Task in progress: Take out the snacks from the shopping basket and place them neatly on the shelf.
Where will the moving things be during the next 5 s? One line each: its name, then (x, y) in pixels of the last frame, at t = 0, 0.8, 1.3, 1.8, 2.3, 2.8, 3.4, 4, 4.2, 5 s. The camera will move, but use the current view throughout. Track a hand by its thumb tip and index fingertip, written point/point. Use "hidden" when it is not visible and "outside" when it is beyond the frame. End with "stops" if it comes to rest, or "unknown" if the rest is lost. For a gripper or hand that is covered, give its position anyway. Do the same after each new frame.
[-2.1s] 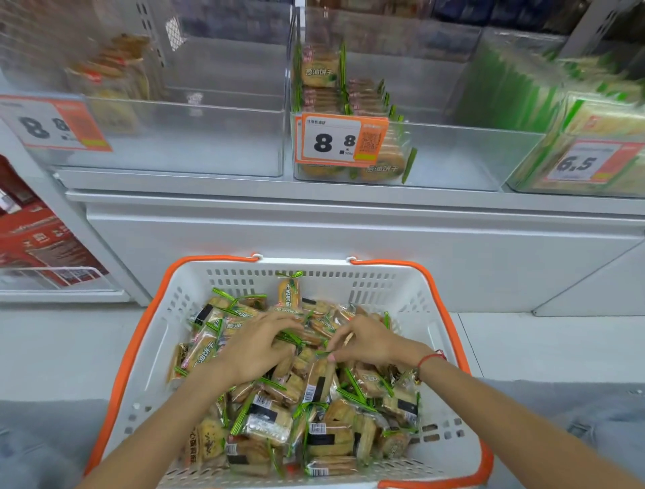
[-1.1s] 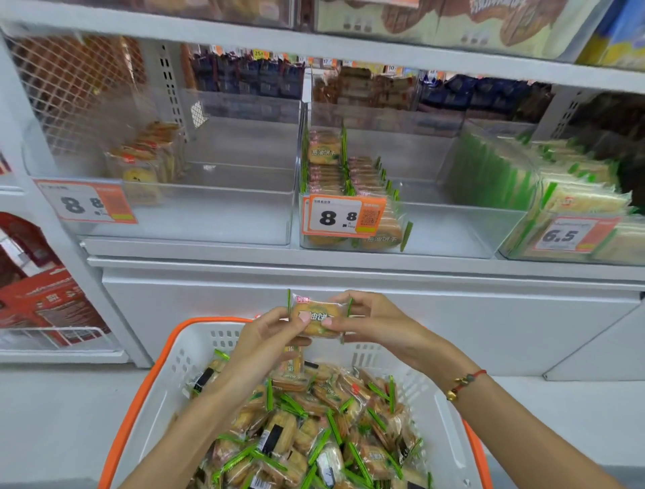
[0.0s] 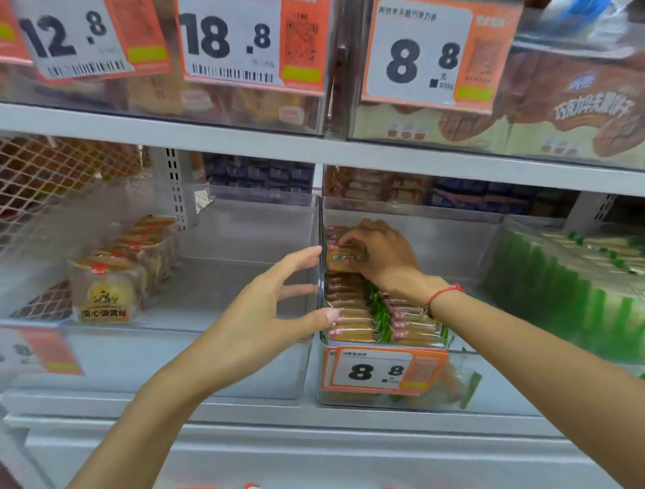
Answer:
green-edged biscuit packet: hidden hidden hidden hidden outside outside (385, 408) (351, 265) (346, 267) (346, 268)
left hand: (340, 313)/(329, 238) (337, 306)/(327, 240) (299, 457)/(313, 419) outside outside outside (335, 393)/(326, 362) (340, 306)/(325, 256) (355, 333)/(320, 243) (366, 351)/(328, 242)
right hand: (342, 258)/(339, 240) (356, 266)/(348, 240) (410, 481)/(388, 445) outside outside outside (387, 421)/(382, 385) (352, 270)/(354, 251) (347, 269)/(348, 253) (350, 272)/(340, 243)

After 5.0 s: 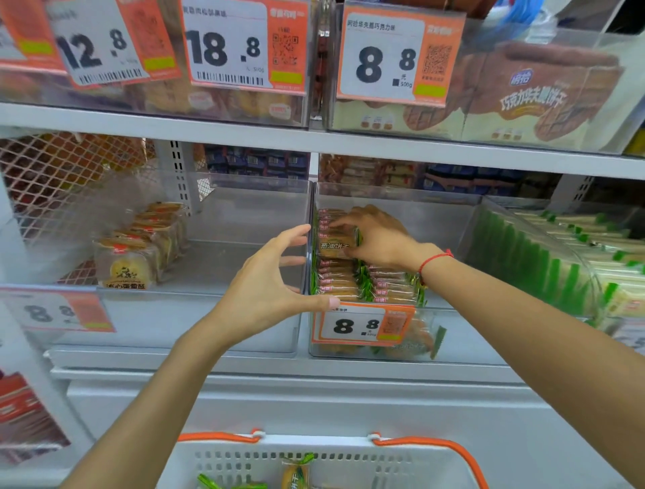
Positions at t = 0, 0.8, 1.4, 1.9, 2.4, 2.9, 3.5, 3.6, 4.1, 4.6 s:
green-edged biscuit packet: hidden hidden outside outside (356, 429) (374, 240) (337, 248) (335, 251) (337, 250) (341, 259)
left hand: (344, 304)/(315, 219) outside/(293, 464) outside (303, 479)/(310, 481) (298, 409)/(308, 388) (344, 311)/(310, 226) (335, 308)/(312, 225) (335, 308)/(313, 225) (336, 306)/(314, 228) (321, 348)/(312, 309)
right hand: (339, 248)/(330, 223) outside/(363, 484) outside outside/(308, 445) (358, 424)/(353, 400) (373, 240)/(375, 225) (341, 245)/(334, 231) (337, 246)/(331, 236) (340, 255)/(331, 228) (380, 354)/(370, 341)

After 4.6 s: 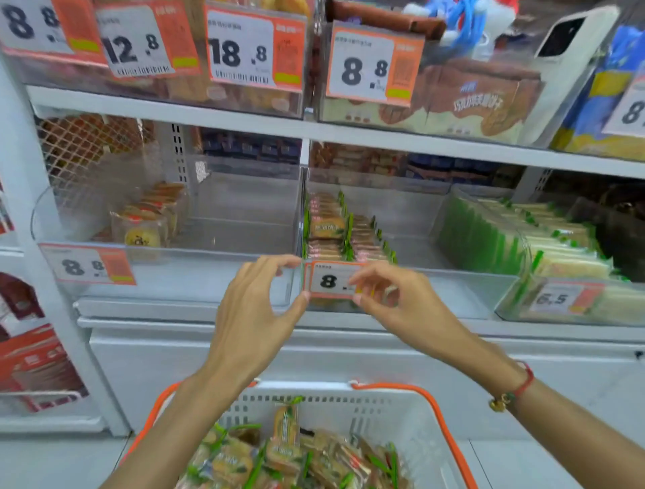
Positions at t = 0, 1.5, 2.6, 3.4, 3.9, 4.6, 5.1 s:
green-edged biscuit packet: hidden (323, 398) (326, 230) (322, 234) stops
left hand: (311, 290)/(304, 261) (310, 407)/(314, 394) (329, 264)/(305, 201) (331, 261)/(303, 201) (309, 290)/(307, 268) (243, 484)/(261, 443) (301, 427)/(301, 431)
right hand: (356, 298)/(348, 287) (326, 416)/(319, 372) (328, 230)/(336, 213) (326, 234)/(314, 217) (344, 294)/(338, 282) (283, 471)/(288, 443) (314, 441)/(313, 406)

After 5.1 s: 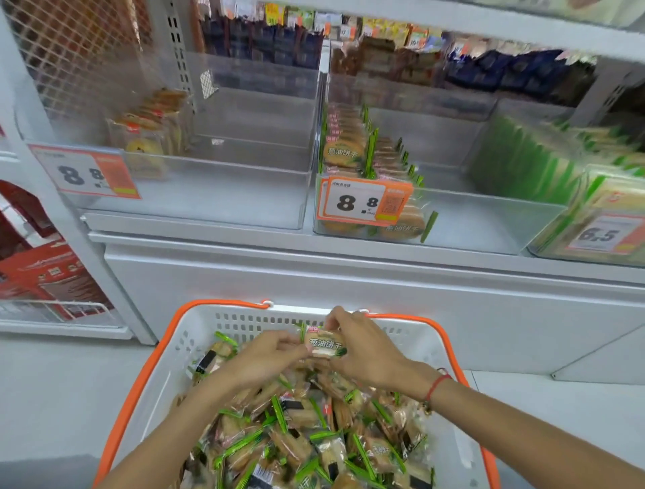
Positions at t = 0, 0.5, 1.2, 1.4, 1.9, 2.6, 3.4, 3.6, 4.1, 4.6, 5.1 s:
green-edged biscuit packet: (324, 343) (385, 156) (346, 154) (343, 153) (344, 155) (345, 155) (345, 155) (345, 155) (345, 155) hidden hidden
green-edged biscuit packet: hidden hidden hidden hidden hidden hidden (339, 376) (343, 353) (366, 257) (364, 135) (344, 152)
left hand: (312, 344)/(312, 348) (317, 183)/(316, 148) (335, 179)/(324, 109) (334, 180)/(322, 110) (335, 180)/(322, 113) (278, 316)/(293, 302) (277, 364)/(283, 360) (322, 344)/(322, 342) (349, 258)/(352, 243) (336, 176)/(318, 116) (334, 176)/(324, 110)
right hand: (324, 357)/(324, 326) (391, 165)/(393, 135) (351, 145)/(348, 135) (347, 142)/(345, 135) (355, 156)/(348, 130) (345, 340)/(336, 332) (342, 390)/(340, 353) (350, 369)/(340, 329) (370, 255)/(364, 235) (360, 133)/(364, 122) (342, 144)/(342, 137)

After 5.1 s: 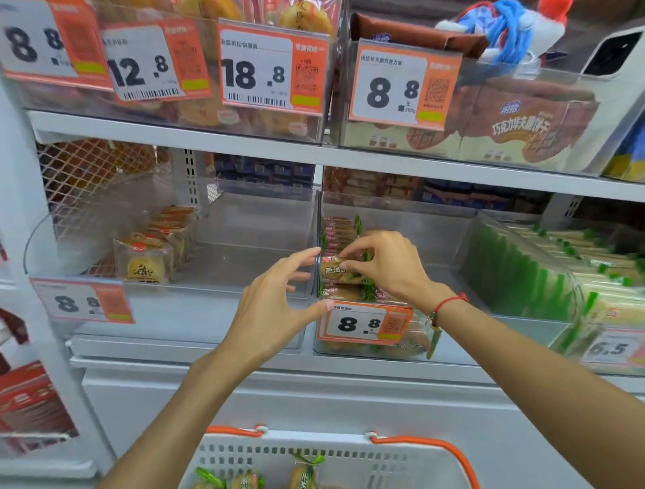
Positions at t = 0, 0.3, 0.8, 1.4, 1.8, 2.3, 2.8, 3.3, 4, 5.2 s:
green-edged biscuit packet: hidden hidden hidden hidden outside outside (440, 281) (420, 254) (404, 250) (413, 265)
left hand: (334, 302)/(322, 241) (334, 304)/(324, 244) (323, 324)/(320, 283) outside outside (305, 479)/outside (312, 237)/(307, 220) (319, 230)/(325, 222) (321, 228)/(332, 226) (324, 455)/(329, 429)
right hand: (339, 262)/(339, 254) (339, 270)/(338, 259) (378, 306)/(374, 290) outside outside outside/(314, 488) (436, 283)/(416, 272) (413, 255)/(416, 250) (402, 245)/(401, 243) outside/(379, 468)

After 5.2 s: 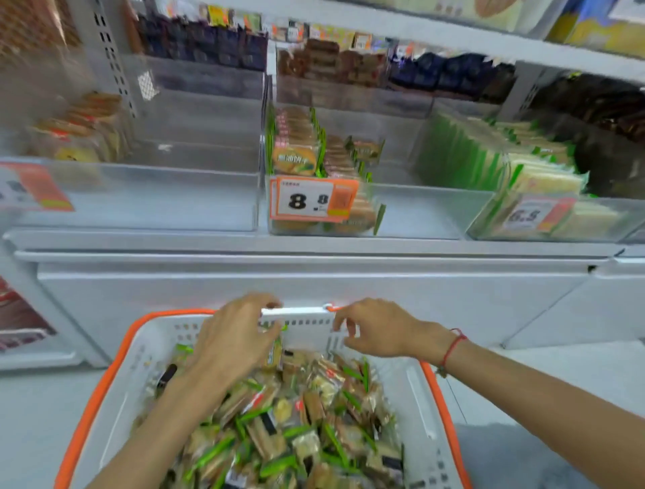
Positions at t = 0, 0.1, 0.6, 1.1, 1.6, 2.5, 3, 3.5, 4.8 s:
green-edged biscuit packet: hidden hidden (344, 425) (314, 333) (373, 163) (366, 152) (361, 149) (366, 148) (371, 173)
left hand: (281, 313)/(285, 295) (272, 362)/(273, 341) (266, 437)/(271, 390) (303, 342)/(300, 331) (254, 135)/(242, 105) (276, 118)/(271, 103) (275, 112)/(275, 99) (269, 117)/(267, 101) (272, 422)/(278, 392)
right hand: (340, 336)/(331, 324) (337, 370)/(329, 361) (344, 441)/(335, 417) (301, 359)/(299, 323) (376, 175)/(374, 157) (368, 150)/(368, 138) (362, 144)/(360, 142) (366, 152)/(364, 143) (356, 411)/(354, 390)

